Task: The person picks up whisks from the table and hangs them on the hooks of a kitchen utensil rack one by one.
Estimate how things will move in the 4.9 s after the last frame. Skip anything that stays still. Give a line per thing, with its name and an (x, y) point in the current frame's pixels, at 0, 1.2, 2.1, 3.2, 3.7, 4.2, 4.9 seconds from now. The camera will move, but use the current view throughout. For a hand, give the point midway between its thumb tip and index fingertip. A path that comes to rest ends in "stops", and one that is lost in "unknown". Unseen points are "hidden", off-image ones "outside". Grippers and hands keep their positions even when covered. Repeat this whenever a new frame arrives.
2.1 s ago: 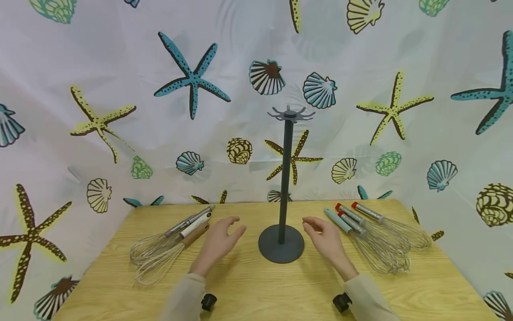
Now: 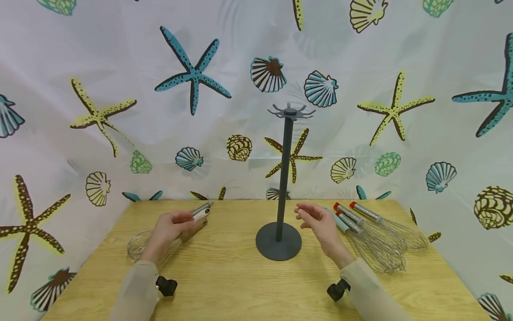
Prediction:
wooden-handled whisk: (180, 242) (180, 242) (181, 243) (182, 244) (183, 243) (185, 236) (188, 226)
left hand: (187, 211) (183, 221) (182, 225) (185, 229) (185, 228) (189, 221) (192, 210)
right hand: (281, 203) (288, 167) (295, 128) (295, 119) (291, 120) stops

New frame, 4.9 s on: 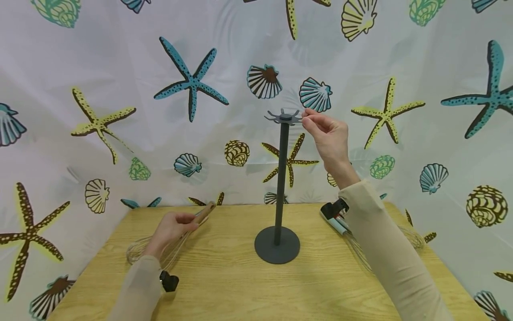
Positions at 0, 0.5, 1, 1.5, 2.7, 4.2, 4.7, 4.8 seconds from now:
wooden-handled whisk: (188, 231) (193, 220) (197, 212) (206, 205) (240, 165) (260, 138) (263, 142) (264, 142)
left hand: (191, 215) (196, 204) (201, 198) (206, 191) (234, 154) (251, 130) (255, 134) (257, 135)

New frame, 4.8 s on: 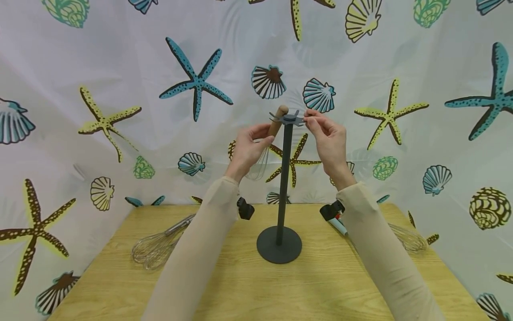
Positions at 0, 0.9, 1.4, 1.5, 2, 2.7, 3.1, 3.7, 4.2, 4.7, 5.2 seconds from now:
wooden-handled whisk: (268, 142) (281, 148) stops
left hand: (260, 135) (254, 142) (250, 148) (248, 148) (235, 154) (212, 172) (206, 181) (194, 198) (184, 208) (180, 216) (182, 217)

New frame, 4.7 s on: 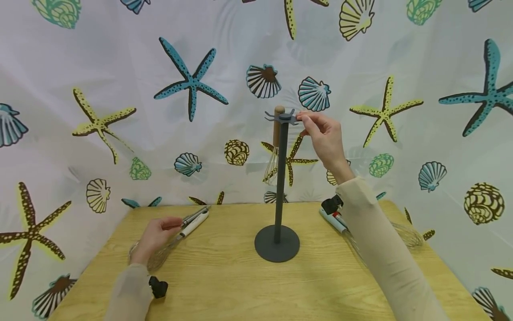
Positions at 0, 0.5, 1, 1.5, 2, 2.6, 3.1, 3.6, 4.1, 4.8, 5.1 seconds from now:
white-handled whisk: (183, 235) (183, 235) (188, 237) (190, 238) (193, 235) (205, 222) (210, 215) (215, 209) (220, 203) (225, 195) (229, 187)
left hand: (177, 217) (179, 218) (184, 222) (187, 227) (192, 225) (204, 211) (209, 204) (212, 197) (214, 192) (217, 184) (221, 177)

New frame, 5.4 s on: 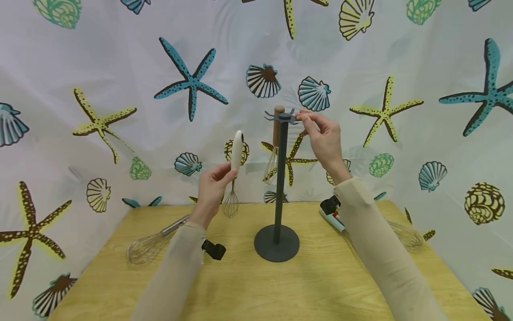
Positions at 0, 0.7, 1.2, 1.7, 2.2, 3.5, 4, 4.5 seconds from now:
white-handled whisk: (234, 173) (245, 160) (250, 154) (252, 150) (255, 149) (268, 154) stops
left hand: (225, 166) (236, 154) (240, 149) (243, 144) (245, 145) (254, 152) (250, 160) (238, 176)

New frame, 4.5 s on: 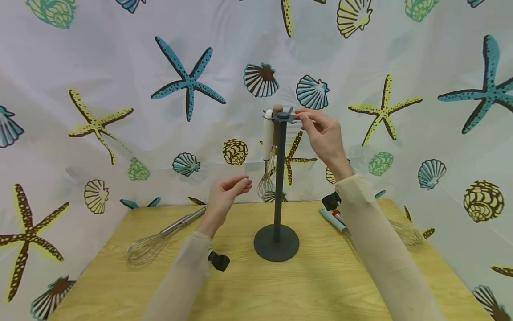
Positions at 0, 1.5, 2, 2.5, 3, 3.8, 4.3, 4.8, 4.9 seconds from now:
steel-handled whisk: (162, 235) (162, 235) (162, 235) (162, 235) (166, 232) (176, 237) stops
left hand: (236, 176) (171, 208) (168, 208) (173, 210) (176, 214) (182, 221) (185, 227) stops

